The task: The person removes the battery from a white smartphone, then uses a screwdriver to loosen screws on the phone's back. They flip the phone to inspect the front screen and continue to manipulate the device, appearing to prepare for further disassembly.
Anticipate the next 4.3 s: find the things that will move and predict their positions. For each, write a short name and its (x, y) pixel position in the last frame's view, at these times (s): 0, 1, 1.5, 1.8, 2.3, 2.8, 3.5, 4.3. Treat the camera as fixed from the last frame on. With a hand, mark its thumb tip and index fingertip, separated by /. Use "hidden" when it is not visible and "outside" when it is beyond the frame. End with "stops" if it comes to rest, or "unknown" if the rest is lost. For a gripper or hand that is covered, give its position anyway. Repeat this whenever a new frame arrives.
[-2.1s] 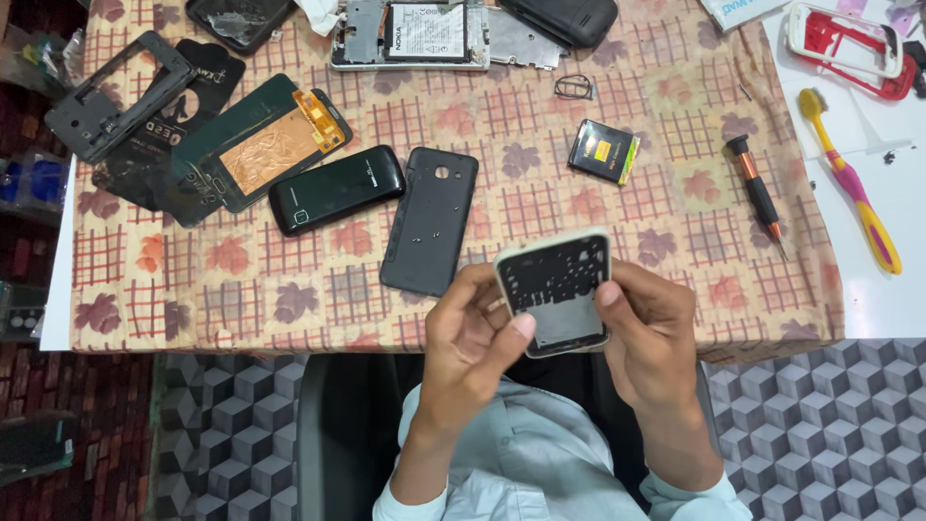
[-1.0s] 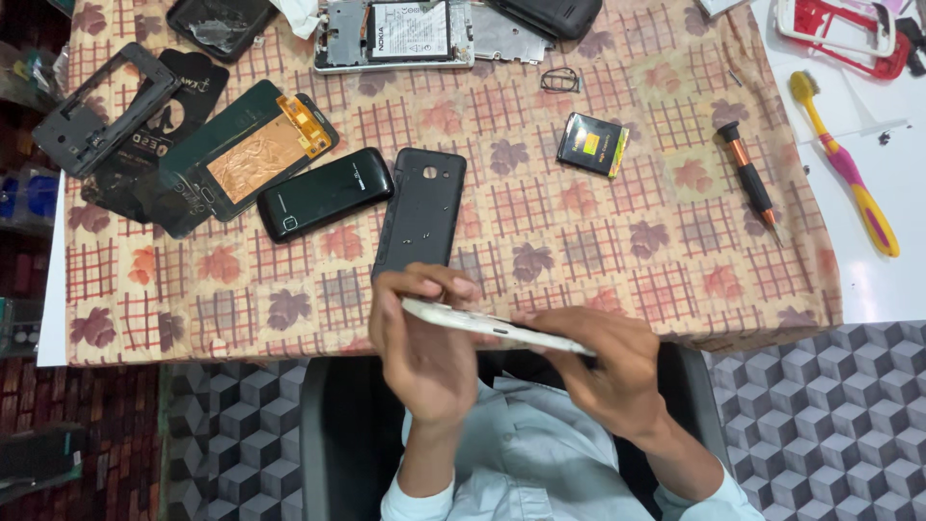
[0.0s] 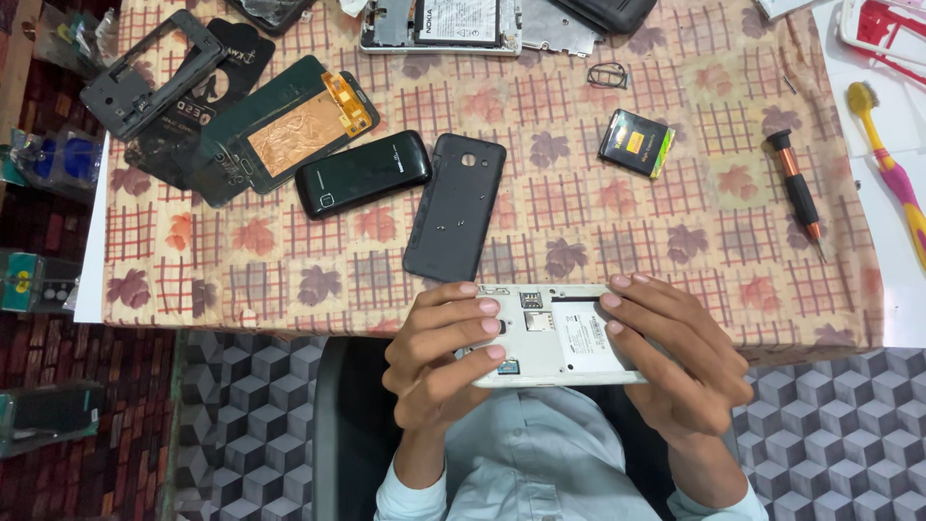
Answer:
white smartphone body: (553, 334) (610, 276) (610, 280) (613, 280) (611, 278) (610, 283) (607, 287) (630, 321)
left hand: (524, 343)/(495, 348) (554, 322)/(557, 298) (582, 331)/(583, 295) (579, 330)/(579, 294) (578, 325)/(578, 292) (577, 330)/(576, 286) (580, 330)/(585, 248) (578, 348)/(586, 318)
right hand: (607, 328)/(613, 314) (668, 289)/(663, 274) (660, 328)/(652, 284) (712, 304)/(716, 272) (892, 213)/(893, 180) (834, 95)/(820, 79) (812, 93)/(795, 77) (718, 289)/(715, 284)

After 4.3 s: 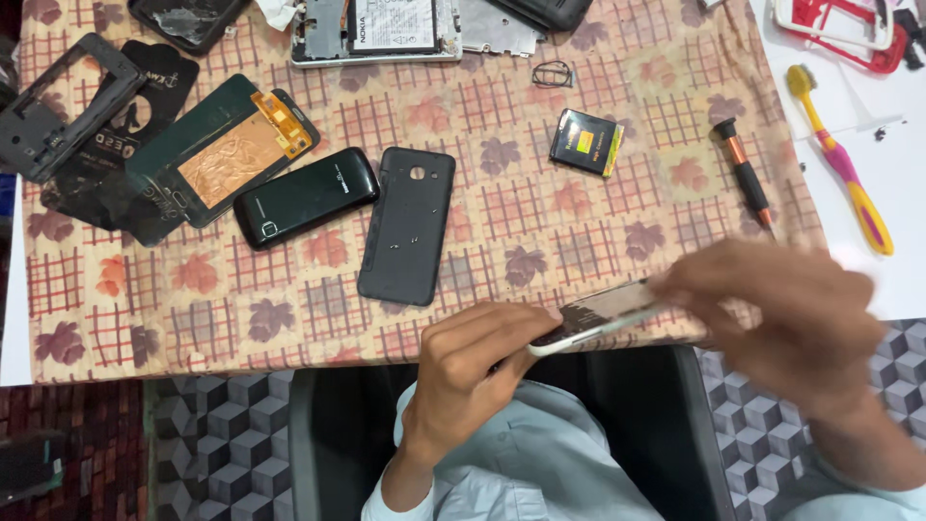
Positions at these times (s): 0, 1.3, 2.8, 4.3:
white smartphone body: (590, 317) (564, 324) stops
right hand: (672, 279)/(670, 274) (594, 334)/(565, 315) (588, 336)/(573, 316) (592, 330)/(575, 314)

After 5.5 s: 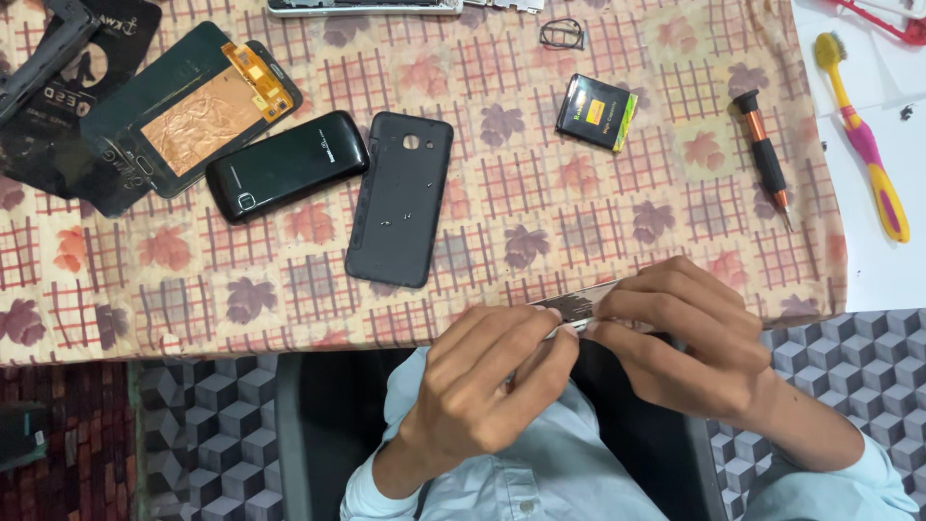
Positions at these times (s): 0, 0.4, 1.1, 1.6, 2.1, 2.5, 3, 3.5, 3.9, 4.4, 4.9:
white smartphone body: (582, 311) (582, 310) (580, 309) (580, 310) (582, 313) (578, 303) (565, 276) (572, 274) (577, 284) (605, 303) (590, 281)
left hand: (562, 338)/(564, 332) (565, 331)/(563, 319) (555, 346)/(563, 327) (566, 345)/(557, 325) (574, 351)/(567, 330) (550, 323)/(561, 294) (528, 280)/(547, 251) (532, 281)/(567, 234) (523, 300)/(559, 263) (545, 343)/(559, 323) (533, 334)/(541, 325)
right hand: (597, 321)/(603, 317) (597, 312)/(605, 312) (601, 315)/(597, 309) (599, 320)/(603, 314) (594, 330)/(606, 318) (591, 305)/(601, 289) (578, 244)/(590, 244) (580, 252)/(595, 257) (603, 277)/(619, 270) (753, 279)/(775, 290) (675, 311)/(688, 305)

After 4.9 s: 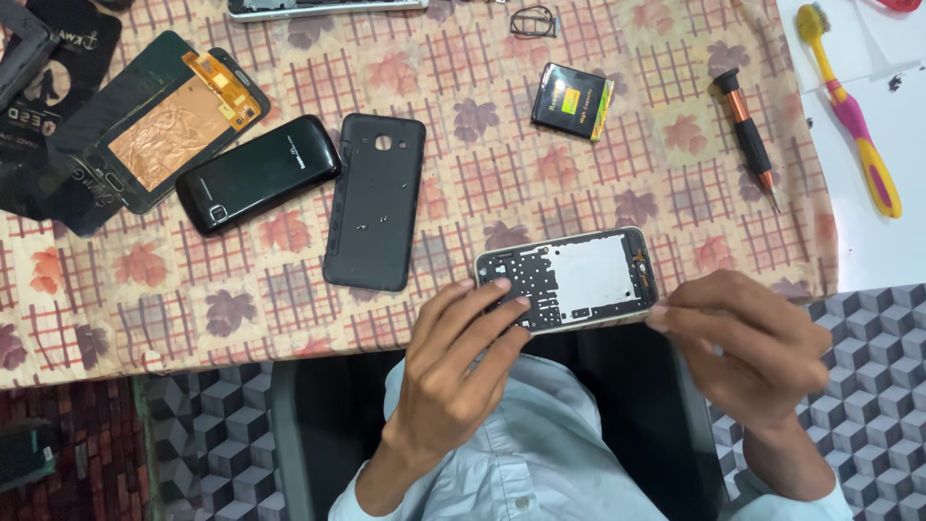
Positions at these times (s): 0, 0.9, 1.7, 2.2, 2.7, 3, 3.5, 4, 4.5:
white smartphone body: (567, 282) (564, 283) (560, 288) (561, 292) (564, 295) (563, 297) (544, 281) (529, 290) (528, 288)
orange and black screwdriver: (748, 137) (748, 137) (748, 137) (748, 137) (748, 137) (729, 133) (814, 161) (757, 246) (710, 292)
left hand: (511, 338)/(518, 329) (526, 343)/(518, 299) (523, 345)/(514, 264) (509, 344)/(531, 263) (493, 335)/(545, 277) (514, 334)/(547, 270) (478, 305)/(530, 252) (547, 371)/(532, 353) (568, 366)/(538, 342)
right hand: (657, 308)/(668, 303) (707, 239)/(706, 227) (744, 226)/(766, 211) (788, 168)/(793, 131) (778, 141)/(782, 114) (739, 147)/(751, 105) (849, 170)/(841, 156) (761, 257)/(755, 245) (724, 302)/(722, 297)

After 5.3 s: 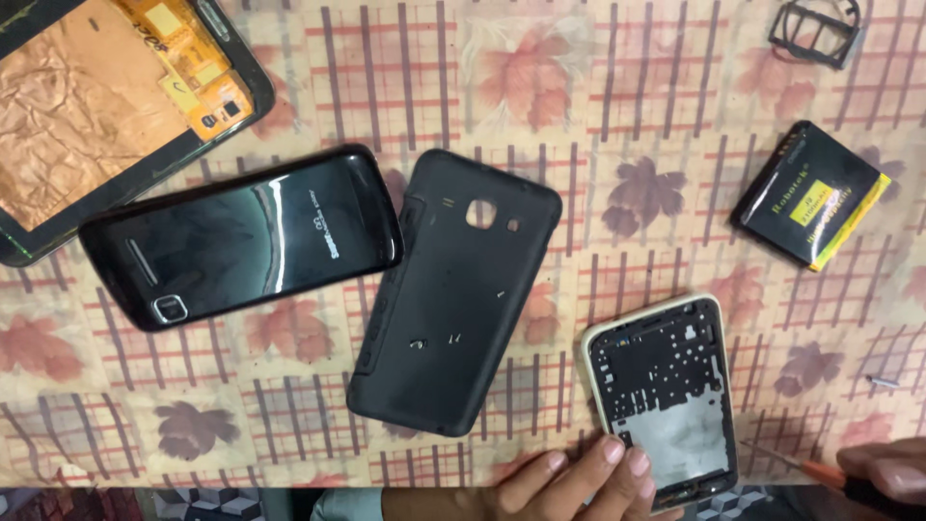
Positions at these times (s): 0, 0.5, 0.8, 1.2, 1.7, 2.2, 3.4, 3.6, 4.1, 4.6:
white smartphone body: (661, 401) (655, 413) (653, 409) (649, 410) (663, 411) (675, 416) (723, 435) (722, 434) (717, 422) (743, 439)
orange and black screwdriver: (865, 491) (861, 517) (868, 512) outside (875, 501) (925, 457) outside outside outside outside
left hand: (652, 503)/(645, 468) (631, 501)/(634, 480) (631, 499)/(635, 488) (655, 520)/(630, 484) outside/(647, 486) (672, 511)/(646, 490) (689, 508)/(674, 423) (685, 501)/(673, 419) (688, 501)/(665, 406) (678, 493)/(634, 405)
right hand: (874, 422)/(866, 415) (878, 436)/(868, 432) (881, 441)/(869, 437) (885, 445)/(870, 444) (889, 437)/(870, 436) outside outside (925, 489)/outside outside unknown

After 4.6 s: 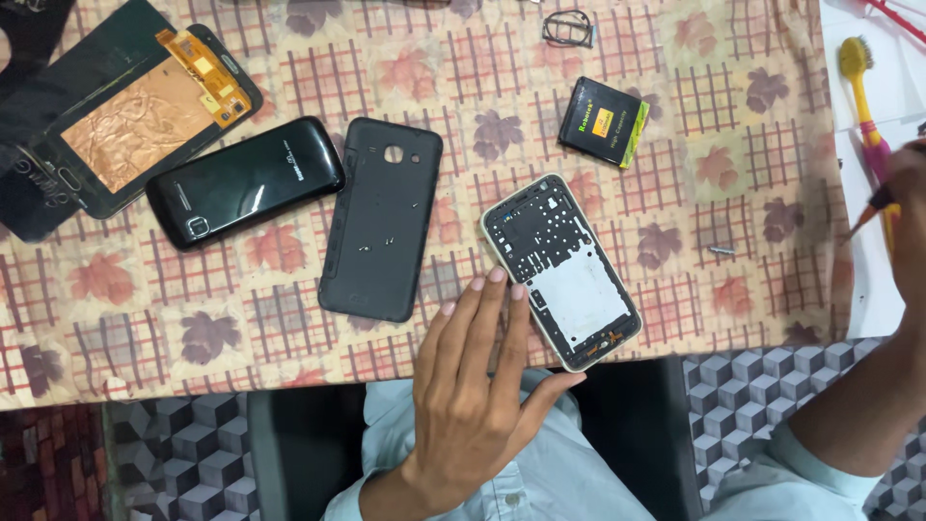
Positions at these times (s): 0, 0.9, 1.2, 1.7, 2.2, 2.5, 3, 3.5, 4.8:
white smartphone body: (561, 272) (561, 272) (561, 277) (555, 276) (596, 300) (535, 344) (458, 347) (460, 349) (541, 296)
orange and black screwdriver: (823, 283) (875, 166) stops
left hand: (579, 377)/(518, 295) (581, 381)/(522, 299) (588, 379)/(519, 303) (580, 377)/(523, 318) (562, 386)/(521, 286) (444, 339)/(518, 263) (382, 355)/(428, 217) (402, 386)/(427, 256) (488, 325)/(437, 284)

